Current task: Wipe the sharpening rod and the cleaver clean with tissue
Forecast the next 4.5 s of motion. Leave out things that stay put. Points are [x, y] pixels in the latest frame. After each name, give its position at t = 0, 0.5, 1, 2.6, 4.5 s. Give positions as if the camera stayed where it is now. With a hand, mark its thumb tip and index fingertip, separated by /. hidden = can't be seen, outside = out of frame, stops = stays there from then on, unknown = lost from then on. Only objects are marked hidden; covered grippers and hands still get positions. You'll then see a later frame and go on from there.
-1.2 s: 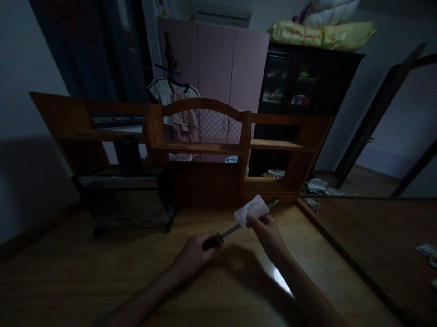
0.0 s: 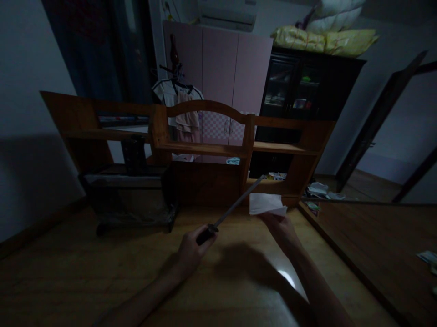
black-handled sharpening rod: [227, 213] [240, 229] [240, 231] [239, 229] [224, 209]
white tissue: [266, 204] [233, 228] [235, 231] [243, 223] hidden
left hand: [216, 235]/[216, 234] [219, 247]/[222, 242] [219, 247]/[224, 245] [219, 245]/[221, 246] [213, 233]/[215, 230]
right hand: [264, 212]/[261, 209] [236, 238]/[233, 237] [234, 236]/[232, 238] [243, 225]/[244, 234] unknown

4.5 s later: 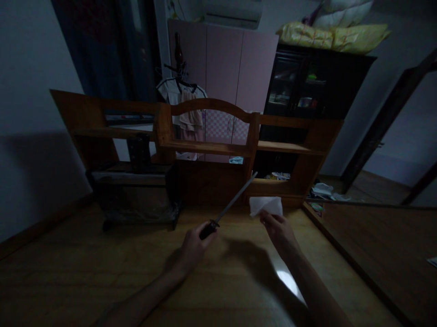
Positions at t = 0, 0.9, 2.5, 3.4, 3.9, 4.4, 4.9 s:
black-handled sharpening rod: [227, 208] [242, 229] [244, 230] [238, 220] [241, 228] stops
white tissue: hidden [240, 229] [287, 207] [241, 225] [237, 233] [248, 224] [264, 215]
left hand: [216, 232]/[218, 229] [225, 245]/[228, 242] [226, 246]/[227, 246] [225, 241]/[226, 239] [224, 246]/[227, 244] stops

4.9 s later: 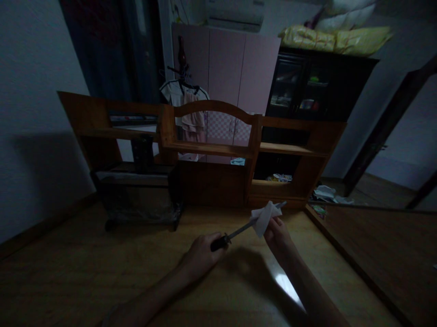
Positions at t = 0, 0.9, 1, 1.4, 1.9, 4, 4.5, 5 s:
black-handled sharpening rod: [244, 228] [241, 227] [238, 221] [236, 221] [242, 230] [240, 222] [244, 230] [243, 230]
white tissue: [266, 217] [294, 208] [289, 208] [257, 218] [239, 233] [244, 226] [242, 232] [261, 221]
right hand: [264, 216]/[265, 216] [299, 205]/[295, 200] [294, 206]/[293, 200] [259, 220]/[257, 218] [239, 235]/[237, 233] [246, 231]/[246, 228] [240, 235]/[239, 235] [261, 219]/[262, 219]

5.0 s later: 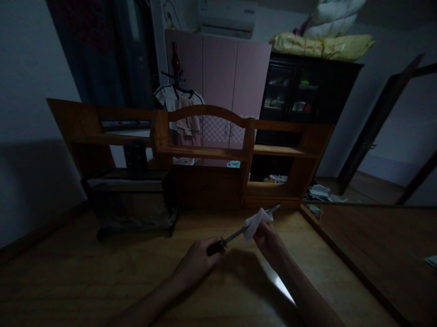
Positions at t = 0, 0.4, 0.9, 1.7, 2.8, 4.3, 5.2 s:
white tissue: [257, 223] [269, 218] [280, 216] [239, 231] [236, 228] [235, 225] [234, 229]
right hand: [256, 221]/[257, 221] [271, 214]/[270, 213] [284, 212]/[283, 208] [242, 239]/[238, 229] [237, 232]/[235, 236] [234, 233]/[229, 236] [233, 237]/[229, 240]

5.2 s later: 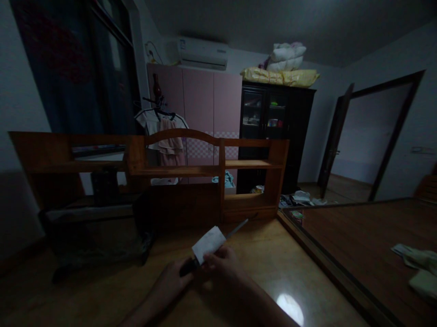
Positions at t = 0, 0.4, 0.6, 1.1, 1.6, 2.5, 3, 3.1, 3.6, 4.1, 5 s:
black-handled sharpening rod: [210, 250] [209, 248] [211, 249] [211, 246] [217, 249] [198, 230] [193, 228] [194, 228] [200, 231] [207, 238] [201, 255]
white tissue: [209, 244] [207, 243] [209, 244] [227, 224] [257, 208] [205, 244] [202, 251] [201, 252] [206, 242] [205, 249] [206, 259]
left hand: [203, 268]/[205, 267] [201, 266]/[203, 265] [200, 268]/[202, 265] [196, 267]/[200, 266] [203, 273]/[204, 274] [184, 250]/[189, 264] [181, 245]/[184, 260] [182, 247]/[185, 261] [188, 250]/[189, 262] [196, 258]/[197, 263] [185, 243]/[196, 240]
right hand: [207, 252]/[205, 257] [206, 249]/[203, 253] [206, 252]/[205, 255] [226, 229]/[224, 236] [254, 213]/[252, 214] [205, 253]/[202, 249] [204, 256]/[201, 244] [202, 257]/[199, 247] [209, 245]/[203, 244] [202, 259]/[199, 251] [205, 266]/[197, 259]

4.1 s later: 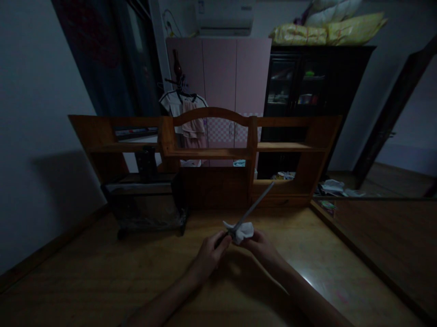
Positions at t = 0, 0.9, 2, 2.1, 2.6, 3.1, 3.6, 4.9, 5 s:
black-handled sharpening rod: [242, 221] [239, 237] [228, 242] [228, 242] [227, 241] [225, 233] [226, 239] [210, 233] [210, 232]
white tissue: [241, 232] [243, 241] [244, 233] [244, 233] [238, 245] [237, 238] [245, 236] [242, 225] [243, 225]
left hand: [233, 238]/[232, 242] [221, 223]/[230, 221] [220, 228]/[218, 224] [220, 228]/[218, 225] [219, 228]/[218, 226] [217, 226]/[214, 228] [228, 233]/[233, 230] [217, 227]/[224, 220] [217, 228]/[224, 221]
right hand: [239, 240]/[234, 232] [244, 247]/[234, 239] [246, 232]/[243, 240] [245, 232]/[243, 240] [240, 244]/[237, 255] [241, 238]/[236, 240] [247, 236]/[246, 243] [263, 232]/[241, 218] [260, 231]/[244, 218]

